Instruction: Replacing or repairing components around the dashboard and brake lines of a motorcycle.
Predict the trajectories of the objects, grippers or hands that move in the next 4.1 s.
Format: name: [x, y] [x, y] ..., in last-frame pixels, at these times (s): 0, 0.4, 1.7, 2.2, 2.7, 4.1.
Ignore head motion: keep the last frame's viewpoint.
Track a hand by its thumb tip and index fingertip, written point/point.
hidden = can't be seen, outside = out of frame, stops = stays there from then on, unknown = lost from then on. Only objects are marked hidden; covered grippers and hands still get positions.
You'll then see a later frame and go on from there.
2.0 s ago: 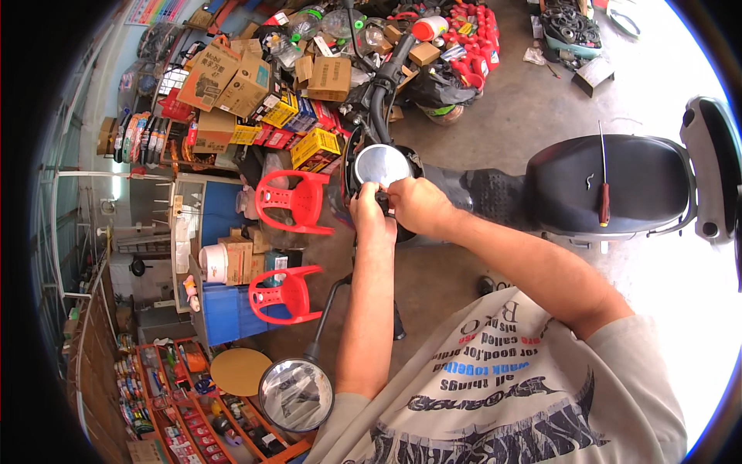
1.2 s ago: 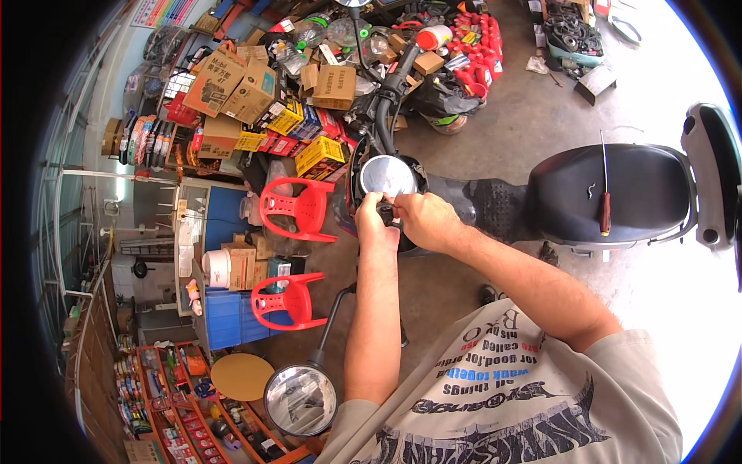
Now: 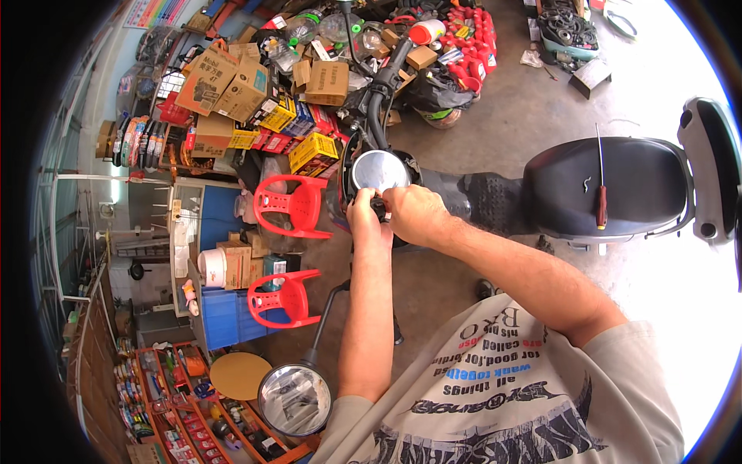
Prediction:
left hand: [370, 190]/[375, 193] [370, 188]/[373, 192] [363, 181]/[368, 187] [363, 180]/[370, 186] [360, 179]/[366, 188] [352, 185]/[361, 188]
right hand: [393, 218]/[392, 205] [395, 213]/[392, 206] [401, 207]/[398, 205] [395, 208]/[397, 203] [395, 208]/[399, 208] [392, 199]/[398, 198]

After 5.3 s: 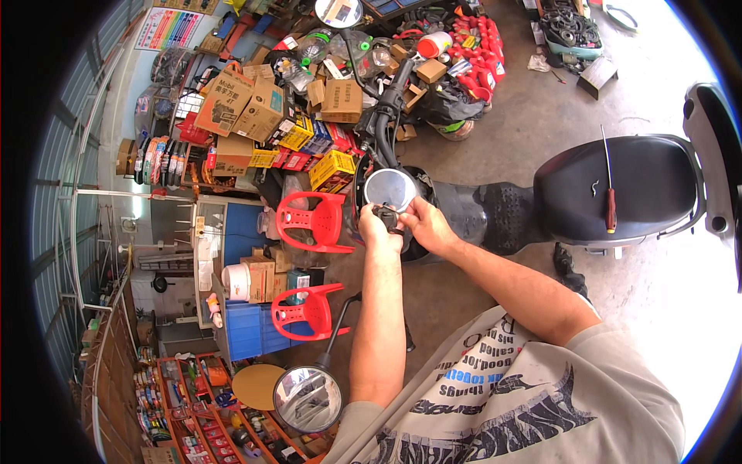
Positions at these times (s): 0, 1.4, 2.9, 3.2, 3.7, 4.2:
black handlebar switch unit with cable: [388, 218] [399, 222] [395, 231] [396, 231] stops
thin metal pick tool: [400, 212] [419, 200] [409, 211] [411, 209] [415, 206] [418, 206]
left hand: [367, 203]/[377, 205] [380, 202]/[391, 206] [381, 210]/[393, 214] [383, 208]/[394, 211] stops

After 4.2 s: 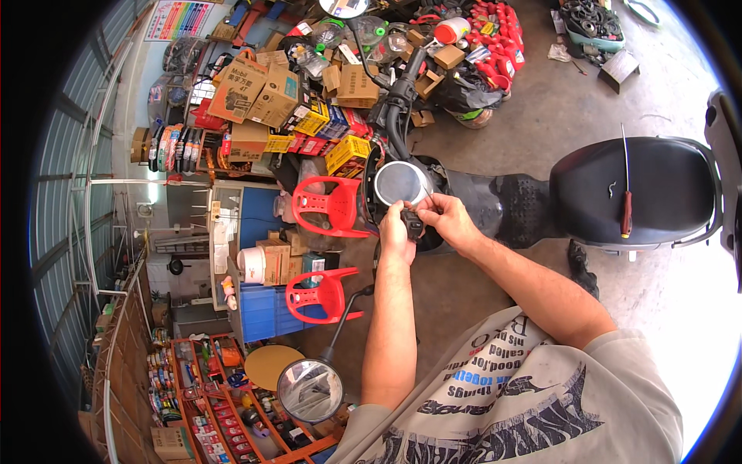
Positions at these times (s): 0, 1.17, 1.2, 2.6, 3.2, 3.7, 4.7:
black handlebar switch unit with cable: [412, 223] [416, 225] [416, 225] [422, 274] [423, 273] [416, 241] [409, 229]
thin metal pick tool: [429, 201] [432, 202] [433, 202] [445, 247] [448, 252] [440, 219] [419, 207]
left hand: [397, 200]/[408, 204] [399, 197]/[413, 201] [398, 198]/[413, 201] [435, 279]/[421, 254] [434, 276]/[422, 256] [406, 237]/[402, 225] [391, 215]/[396, 210]
right hand: [421, 211]/[420, 214] [428, 218]/[429, 212] [428, 219]/[429, 214] [438, 271]/[435, 263] [441, 275]/[441, 271] [428, 244]/[423, 238] [413, 218]/[411, 211]

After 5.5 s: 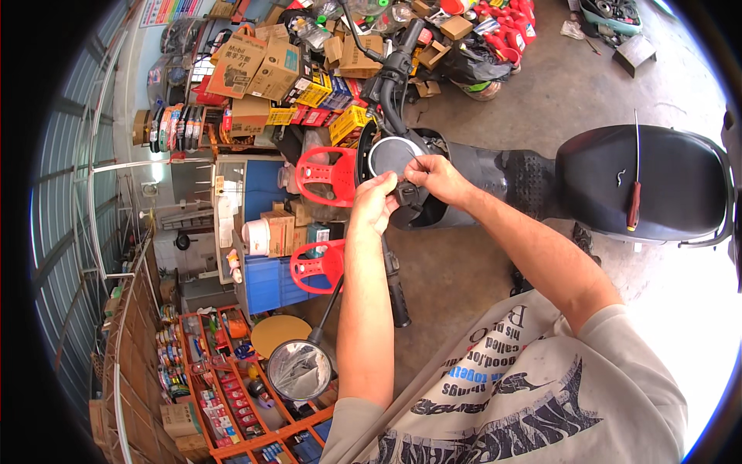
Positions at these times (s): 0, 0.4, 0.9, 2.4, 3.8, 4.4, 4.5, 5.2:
black handlebar switch unit with cable: [408, 195] [410, 193] [420, 192] [423, 194] [458, 231] stops
thin metal pick tool: [417, 168] [422, 168] [444, 170] [442, 174] [570, 315] [614, 350] [609, 348] [510, 339]
left hand: [392, 174]/[397, 173] [396, 170]/[404, 172] [418, 163]/[415, 169] [423, 168]/[410, 171] [481, 325]/[482, 320] [512, 358]/[512, 354] [507, 356]/[507, 352] [449, 298]/[451, 293]
right hand: [406, 174]/[407, 181] [415, 178]/[415, 180] [431, 183]/[429, 181] [437, 185]/[439, 182] [568, 312]/[567, 309] [604, 346]/[603, 343] [601, 345]/[600, 341] [507, 335]/[508, 331]

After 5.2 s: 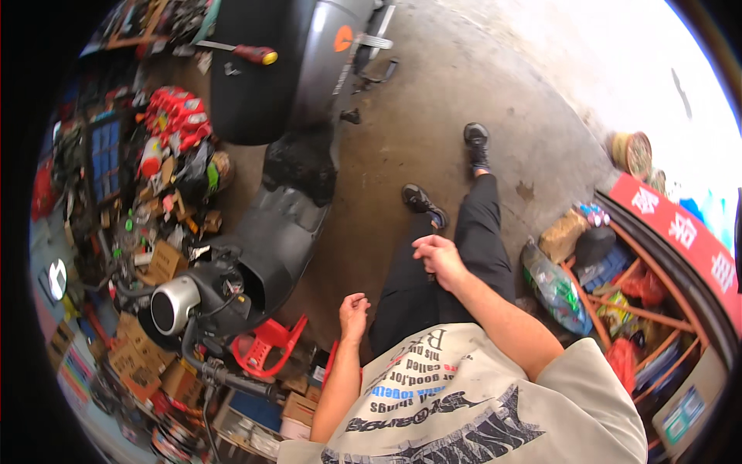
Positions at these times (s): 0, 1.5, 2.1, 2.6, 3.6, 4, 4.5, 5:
thin metal pick tool: [430, 245] [438, 336] [419, 280] [418, 261] hidden hidden hidden [521, 200]
left hand: [366, 299]/[364, 294] [356, 337]/[352, 330] [362, 319]/[358, 300] [371, 303]/[366, 287] [335, 106]/[326, 104] [327, 97]/[322, 101] [426, 134]/[426, 133] [479, 201]/[474, 194]
right hand: [422, 248]/[417, 244] [430, 337]/[428, 334] [415, 285]/[413, 282] [415, 266]/[412, 264] [504, 259]/[502, 261] [480, 226]/[479, 228] [516, 257]/[514, 259] [506, 207]/[502, 202]

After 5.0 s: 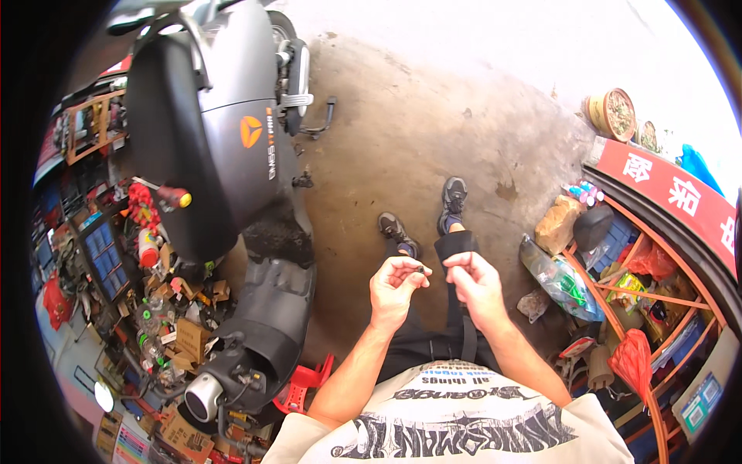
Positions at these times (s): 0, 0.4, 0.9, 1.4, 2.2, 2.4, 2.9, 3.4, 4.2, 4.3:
thin metal pick tool: [471, 255] [443, 288] [447, 304] [438, 326] [405, 348] [386, 358] [331, 380] [330, 391] [291, 375] [286, 369]
small dark switch part: [420, 269] [414, 304] [421, 320] [413, 347] [393, 362] [377, 371] [335, 395] [335, 399] [298, 385] [296, 378]
left hand: [422, 272]/[416, 265] [414, 307]/[408, 296] [422, 325]/[414, 316] [402, 348]/[420, 345] [388, 364]/[390, 355] [374, 372]/[374, 362] [332, 396]/[336, 392] [334, 396]/[335, 392] [295, 385]/[304, 382] [293, 377]/[301, 375]
right hand: [455, 269]/[450, 263] [428, 306]/[419, 301] [435, 321]/[427, 319] [423, 347]/[415, 340] [406, 364]/[398, 360] [390, 376]/[380, 372] [347, 397]/[338, 393] [340, 407]/[335, 404] [305, 388]/[298, 385] [301, 383]/[295, 379]

